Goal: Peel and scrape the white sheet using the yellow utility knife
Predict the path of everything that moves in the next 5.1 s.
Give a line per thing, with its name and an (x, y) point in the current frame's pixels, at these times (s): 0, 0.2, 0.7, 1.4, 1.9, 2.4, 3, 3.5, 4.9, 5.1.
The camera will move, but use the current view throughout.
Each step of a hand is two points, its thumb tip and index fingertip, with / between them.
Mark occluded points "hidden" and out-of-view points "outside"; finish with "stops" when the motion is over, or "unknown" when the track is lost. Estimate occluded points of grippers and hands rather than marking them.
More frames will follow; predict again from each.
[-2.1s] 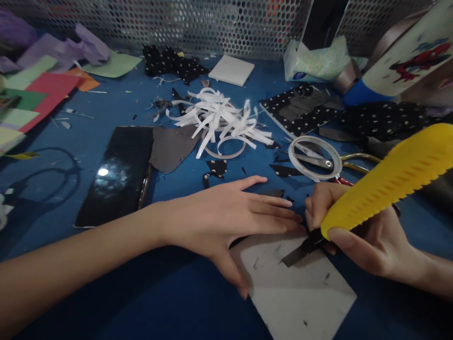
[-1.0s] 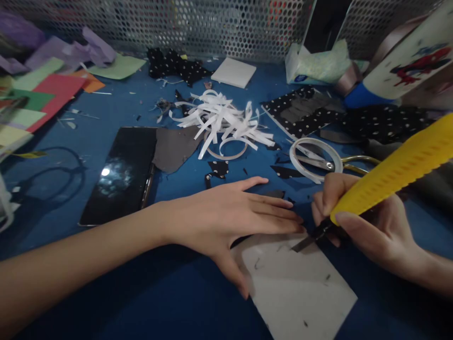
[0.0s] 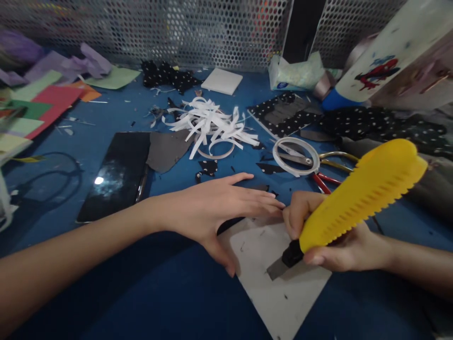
yellow utility knife: (347, 202) (348, 202) (339, 197) (329, 188) (326, 184) (331, 179) (334, 169) (341, 170) (330, 169) (333, 168)
right hand: (297, 269)/(300, 243) (300, 266)/(299, 241) (286, 253)/(295, 238) (276, 232)/(290, 225) (277, 219)/(292, 219) (281, 216)/(300, 216) (293, 198)/(302, 204) (306, 198)/(307, 205) (289, 198)/(300, 202) (289, 197)/(301, 202)

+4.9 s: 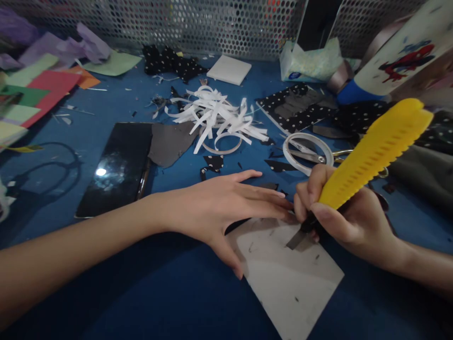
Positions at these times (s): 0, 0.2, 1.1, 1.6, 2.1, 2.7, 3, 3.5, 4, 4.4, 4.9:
yellow utility knife: (357, 169) (361, 168) (381, 186) (401, 186) (421, 185) outside (448, 233) (422, 227) (412, 193) (418, 184) (388, 205)
white square sheet: (285, 269) (285, 269) (285, 269) (286, 269) (293, 273) (296, 273) (295, 273) (294, 274) (286, 270) (288, 266) (288, 262)
left hand: (248, 271)/(299, 220) (248, 271)/(301, 220) (249, 267)/(297, 223) (248, 265)/(296, 222) (248, 272)/(298, 220) (249, 279)/(302, 221) (248, 277)/(299, 223) (247, 272)/(294, 224) (249, 271)/(293, 225) (248, 275)/(289, 220) (248, 272)/(291, 216)
right hand: (306, 200)/(317, 205) (306, 199)/(318, 204) (321, 213)/(331, 211) unknown

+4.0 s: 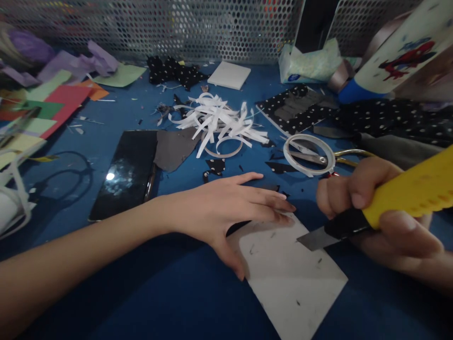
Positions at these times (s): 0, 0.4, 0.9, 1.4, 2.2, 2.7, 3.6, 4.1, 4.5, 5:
yellow utility knife: (407, 193) (414, 184) (386, 205) (378, 206) (351, 190) (358, 188) (359, 184) (362, 181) (358, 178) (361, 177)
white square sheet: (287, 270) (290, 267) (290, 262) stops
left hand: (251, 271)/(294, 226) (250, 275)/(290, 221) stops
right hand: (395, 214)/(364, 205) (357, 234)/(340, 216) (337, 289)/(328, 247) (326, 287)/(321, 245) (298, 246)/(308, 228) (301, 246)/(311, 226) (300, 230)/(320, 216) (300, 226)/(324, 214) (301, 229)/(325, 213) (300, 225)/(324, 210)

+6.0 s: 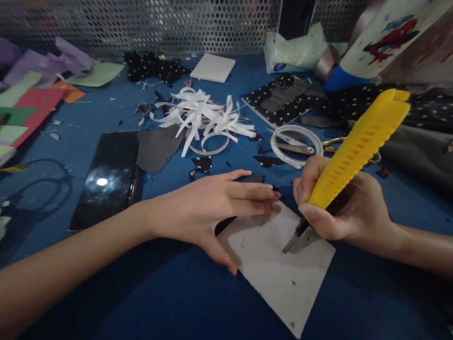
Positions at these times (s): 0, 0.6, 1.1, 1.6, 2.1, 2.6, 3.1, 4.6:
yellow utility knife: (345, 162) (342, 160) (344, 159) (343, 158) (338, 156) (340, 155) (344, 152) (365, 161)
right hand: (290, 206)/(311, 201) (288, 209)/(311, 197) (288, 214)/(310, 197) (289, 213)/(313, 196) (284, 209)/(314, 193) (283, 208)/(313, 190) (288, 206)/(313, 189) (304, 210)/(324, 196)

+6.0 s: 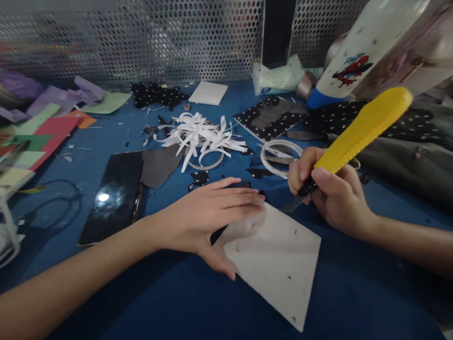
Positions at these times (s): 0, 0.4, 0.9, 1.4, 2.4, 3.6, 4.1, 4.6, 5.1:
yellow utility knife: (348, 145) (347, 146) (346, 147) (342, 147) (338, 148) (336, 146) (337, 145) (337, 145) (347, 159)
white square sheet: (273, 255) (274, 255) (274, 256) (272, 252) (274, 242) (269, 231) (271, 229) (265, 223) (272, 221)
left hand: (239, 275)/(268, 213) (243, 279)/(267, 211) (240, 279)/(267, 211) (240, 276)/(269, 199) (243, 263)/(273, 186) (249, 266)/(256, 155) (249, 230)/(253, 145) (248, 219)/(257, 151) (285, 294)/(271, 185)
right hand: (307, 170)/(305, 183) (307, 170)/(303, 182) (305, 172)/(304, 183) (304, 172)/(303, 186) (300, 174)/(299, 188) (298, 170)/(299, 186) (298, 171)/(299, 184) (299, 172)/(298, 185) (287, 214)/(299, 207)

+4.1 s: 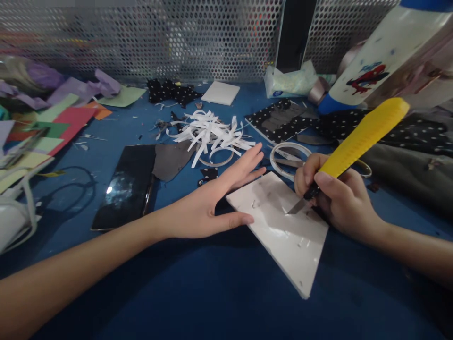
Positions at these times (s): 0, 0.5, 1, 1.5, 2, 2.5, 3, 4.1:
yellow utility knife: (351, 148) (352, 149) (361, 163) (369, 156) (361, 177) (348, 186) (353, 190) (337, 181)
white square sheet: (282, 225) (276, 219) (280, 220) (282, 218) (275, 220) (270, 226) stops
left hand: (259, 225)/(268, 143) (257, 215)/(271, 149) (289, 293)/(282, 184) (284, 279)/(281, 181) (268, 267)/(263, 180) (262, 281)/(260, 183) (272, 289)/(259, 188) (263, 280)/(265, 193)
right hand: (310, 171)/(309, 186) (311, 173)/(308, 187) (297, 212)/(309, 208) (314, 190)/(318, 197) (299, 228)/(312, 217) (287, 236)/(299, 227) (282, 238)/(300, 230) (281, 224)/(295, 220)

